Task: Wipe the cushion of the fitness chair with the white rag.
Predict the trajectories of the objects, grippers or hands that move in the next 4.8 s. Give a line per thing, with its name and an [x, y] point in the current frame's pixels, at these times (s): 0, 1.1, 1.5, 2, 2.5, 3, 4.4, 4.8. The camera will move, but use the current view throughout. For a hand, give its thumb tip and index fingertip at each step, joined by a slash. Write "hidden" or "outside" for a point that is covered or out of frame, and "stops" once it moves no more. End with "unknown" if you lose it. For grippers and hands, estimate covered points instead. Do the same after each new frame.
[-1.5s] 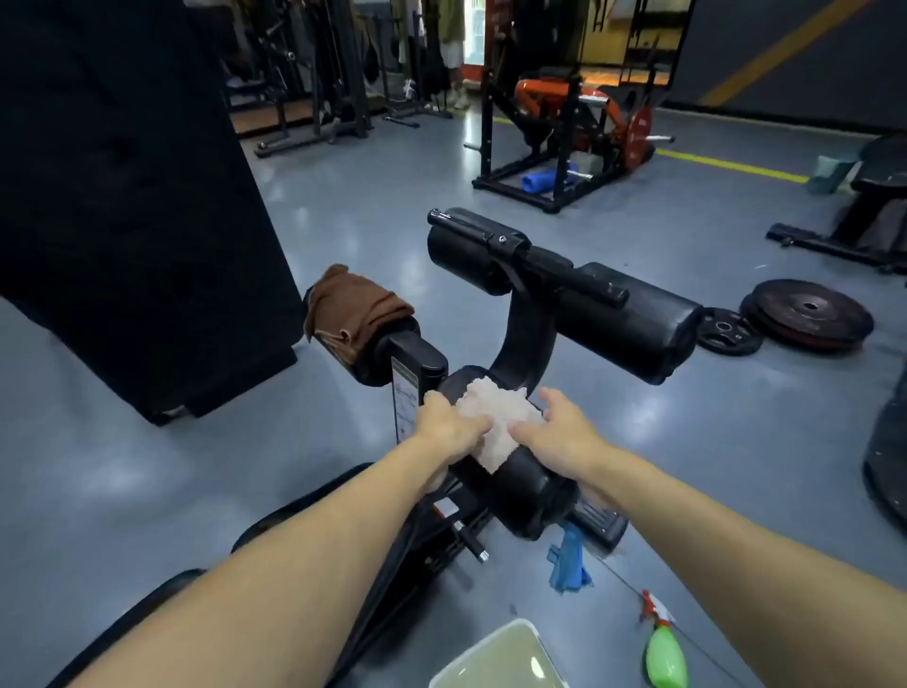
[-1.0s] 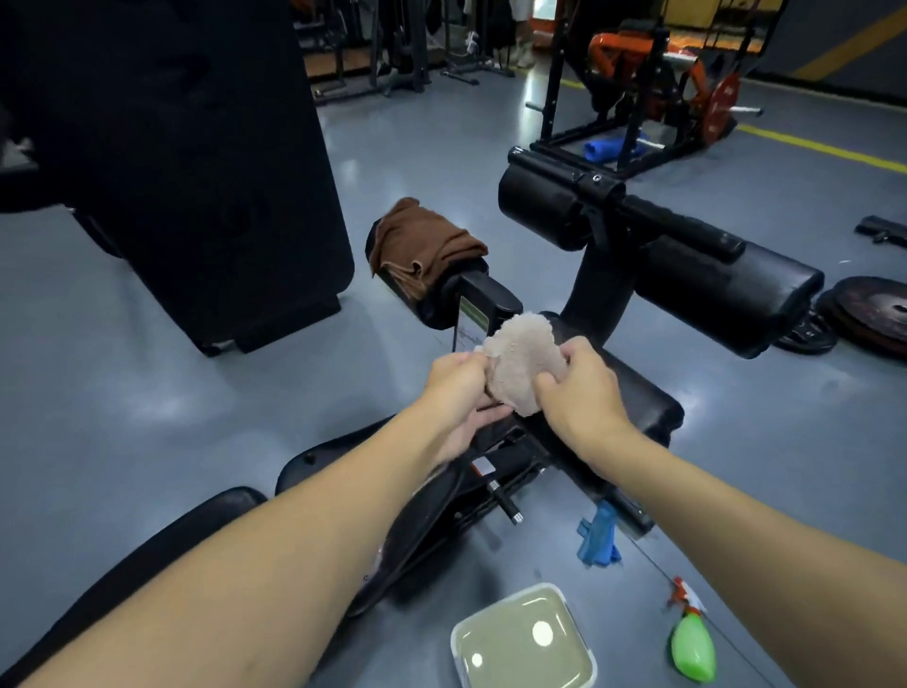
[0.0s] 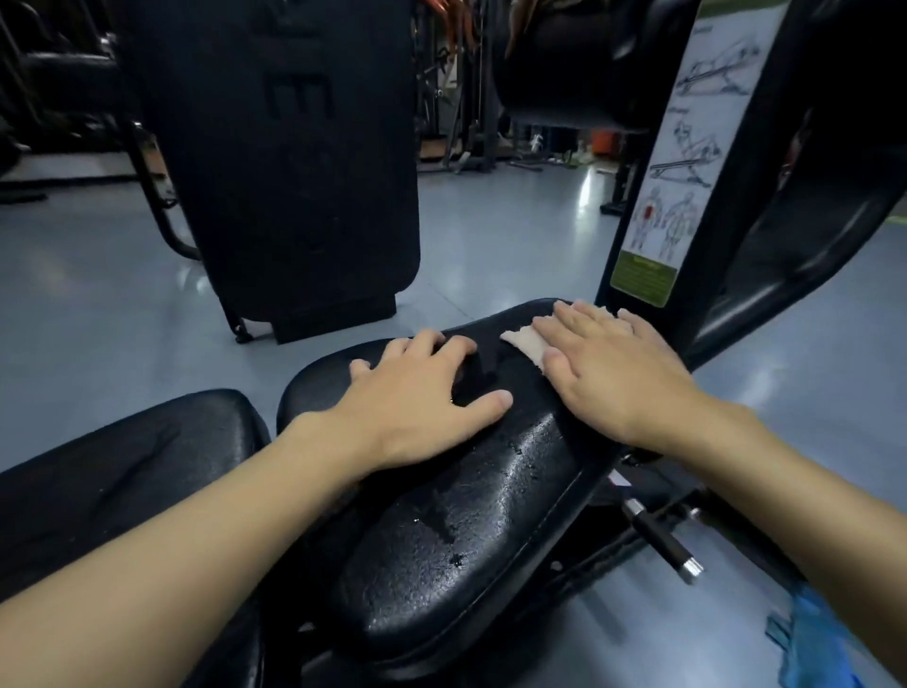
white rag: [536, 345] [555, 390] [491, 339] [495, 359] [490, 381] [438, 337] [435, 437] [406, 429]
left hand: [512, 391]/[480, 349] [511, 414]/[478, 363] [455, 448]/[448, 372] [453, 449]/[444, 376] [398, 459]/[408, 391] [390, 460]/[406, 393] [349, 475]/[366, 403] [321, 493]/[339, 409]
right hand: [549, 344]/[535, 311] [573, 406]/[555, 345] [495, 333]/[500, 332] [503, 363]/[495, 340] [502, 383]/[490, 349] [444, 337]/[455, 334] [450, 443]/[439, 395] [414, 429]/[411, 382]

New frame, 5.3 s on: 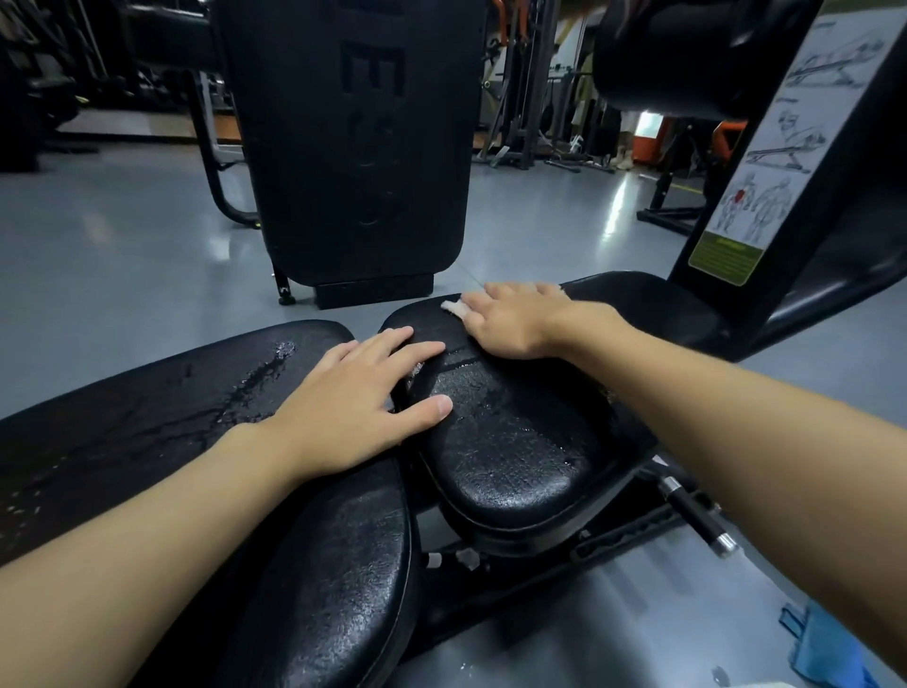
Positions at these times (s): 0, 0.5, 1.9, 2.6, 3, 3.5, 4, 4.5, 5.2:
white rag: [458, 308] [536, 439] [473, 435] [458, 444] [450, 449] [519, 415] [513, 422] [594, 345] [574, 326]
left hand: [447, 401]/[449, 341] [440, 394]/[428, 346] [405, 409]/[391, 353] [389, 403]/[370, 323] [358, 393]/[390, 342] [401, 413]/[438, 358] [417, 412]/[438, 362] [425, 418]/[440, 363] [431, 413]/[408, 342]
right hand: [457, 306]/[464, 308] [566, 458]/[525, 382] [485, 465]/[465, 402] [378, 326]/[383, 325] [447, 530]/[437, 436] [561, 366]/[553, 333] [532, 422]/[507, 381] [606, 344]/[599, 311] [592, 321]/[581, 289]

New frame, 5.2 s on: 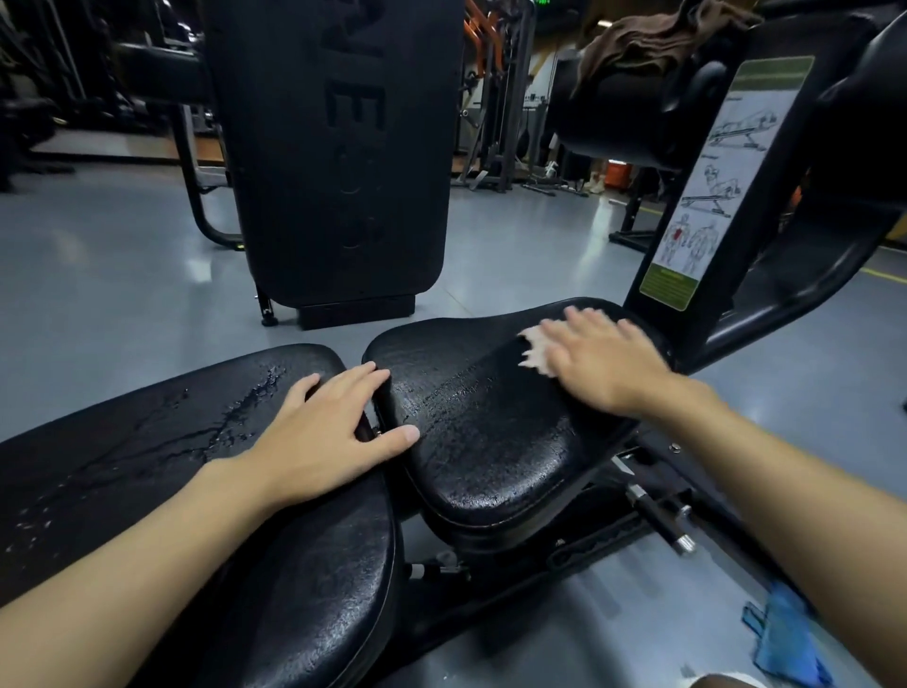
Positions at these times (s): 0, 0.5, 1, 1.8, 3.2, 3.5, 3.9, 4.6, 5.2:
white rag: [540, 348] [408, 370] [522, 322] [397, 397] [582, 413] [635, 360] [635, 341] [627, 330] [561, 304]
left hand: [412, 427]/[391, 364] [416, 428]/[381, 353] [412, 438]/[384, 368] [371, 400]/[363, 345] [492, 402]/[485, 367] [494, 402]/[492, 365] [511, 394]/[496, 359] [488, 407]/[465, 337] [453, 364]/[384, 326]
right hand: [554, 343]/[546, 314] [413, 373]/[421, 343] [535, 315]/[534, 304] [388, 422]/[388, 399] [575, 431]/[620, 394] [624, 382]/[671, 353] [635, 352]/[670, 325] [617, 334]/[646, 327] [560, 305]/[584, 316]

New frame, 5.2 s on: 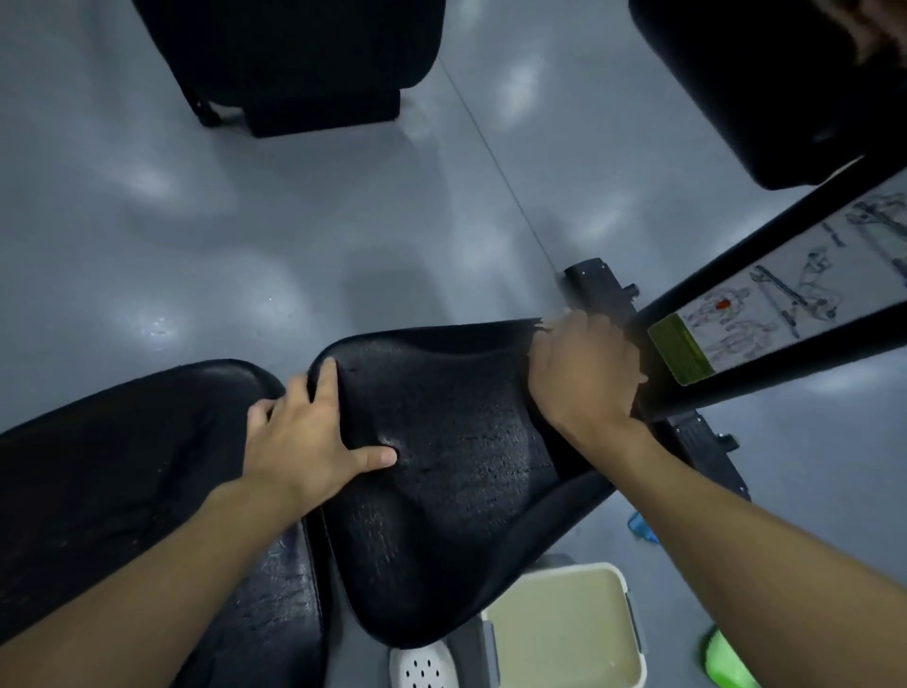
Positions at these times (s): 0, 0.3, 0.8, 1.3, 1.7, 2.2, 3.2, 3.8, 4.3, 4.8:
white rag: [550, 322] [427, 335] [519, 322] [321, 393] [320, 359] [311, 401] [431, 589] outside outside [229, 422]
left hand: [398, 441]/[325, 349] [397, 442]/[323, 347] [377, 464]/[304, 376] [268, 472]/[258, 400] [286, 504]/[248, 424] [293, 566]/[248, 455] [288, 627]/[296, 586] [191, 626]/[225, 575] outside/[157, 559] [133, 664]/[143, 534]
right hand: [545, 336]/[573, 336] [425, 334]/[446, 332] [421, 332]/[448, 331] [301, 360]/[319, 361] [281, 432]/[318, 418] [276, 476]/[317, 445] [454, 597]/[397, 612] outside outside/[203, 647] [218, 446]/[227, 393]

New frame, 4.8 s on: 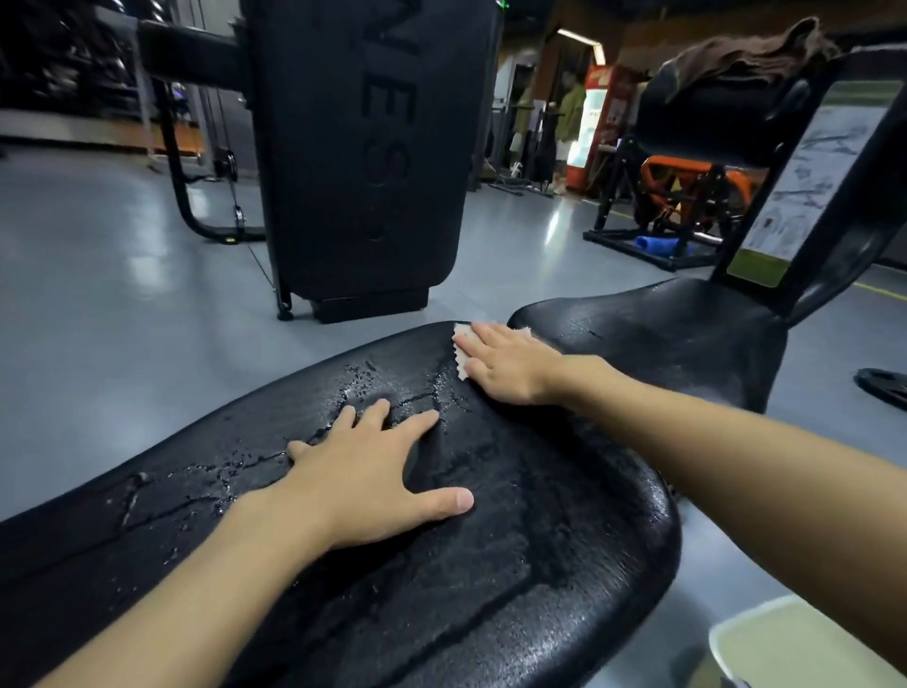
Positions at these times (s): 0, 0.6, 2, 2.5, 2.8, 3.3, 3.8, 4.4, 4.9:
white rag: [469, 346] [501, 390] [458, 386] [602, 543] [523, 460] [402, 346] [515, 498] [606, 561] [536, 561]
left hand: [473, 499]/[437, 407] [481, 498]/[435, 408] [454, 500]/[396, 406] [448, 498]/[388, 406] [425, 529]/[361, 422] [411, 527]/[359, 423] [429, 533]/[360, 424] [434, 566]/[395, 458] [400, 522]/[393, 463]
right hand: [470, 356]/[458, 333] [505, 407]/[481, 372] [459, 397]/[442, 362] [634, 573]/[556, 484] [523, 483]/[484, 428] [404, 337]/[400, 322] [538, 542]/[474, 468] [576, 484]/[572, 489] [573, 500]/[546, 483]

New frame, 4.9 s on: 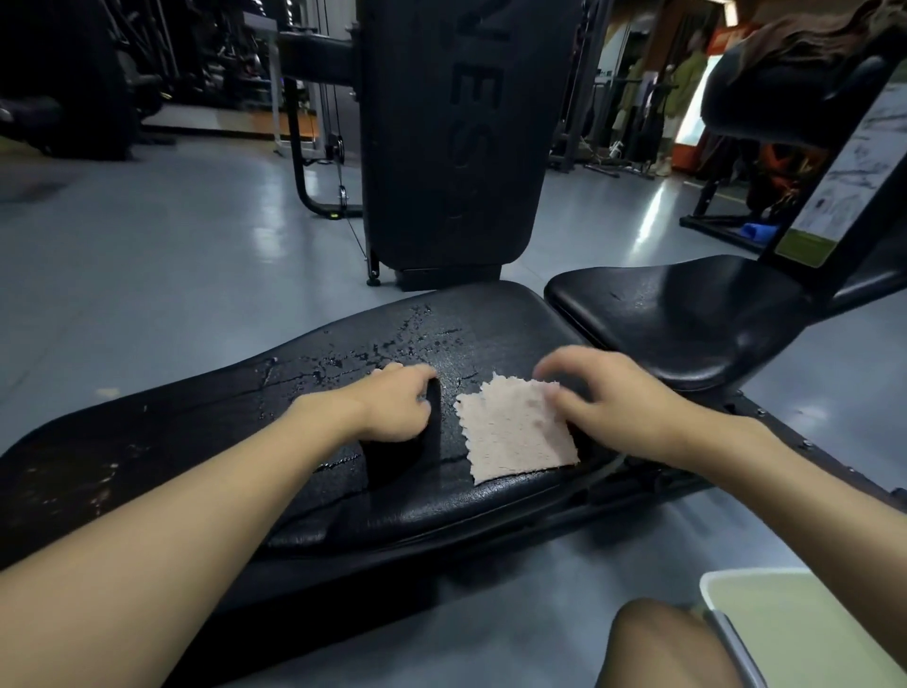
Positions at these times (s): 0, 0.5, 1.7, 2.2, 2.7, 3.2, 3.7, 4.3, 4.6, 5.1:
white rag: [513, 428] [545, 445] [474, 325] [500, 426] [477, 389] [439, 298] [473, 411] [467, 419] [429, 341] [417, 317]
left hand: [430, 401]/[432, 370] [546, 448]/[522, 391] [487, 327]/[470, 303] [519, 438]/[498, 392] [481, 399]/[462, 359] [439, 304]/[420, 288] [485, 423]/[457, 381] [479, 434]/[454, 387] [436, 353]/[417, 325] [423, 326]/[407, 305]
right hand: [543, 390]/[529, 381] [547, 366]/[539, 365] [520, 356]/[514, 328] [523, 361]/[517, 336] [496, 353]/[485, 332] [486, 357]/[481, 330] [491, 359]/[484, 332] [470, 356]/[456, 344] [459, 362]/[457, 338] [459, 361]/[455, 336]

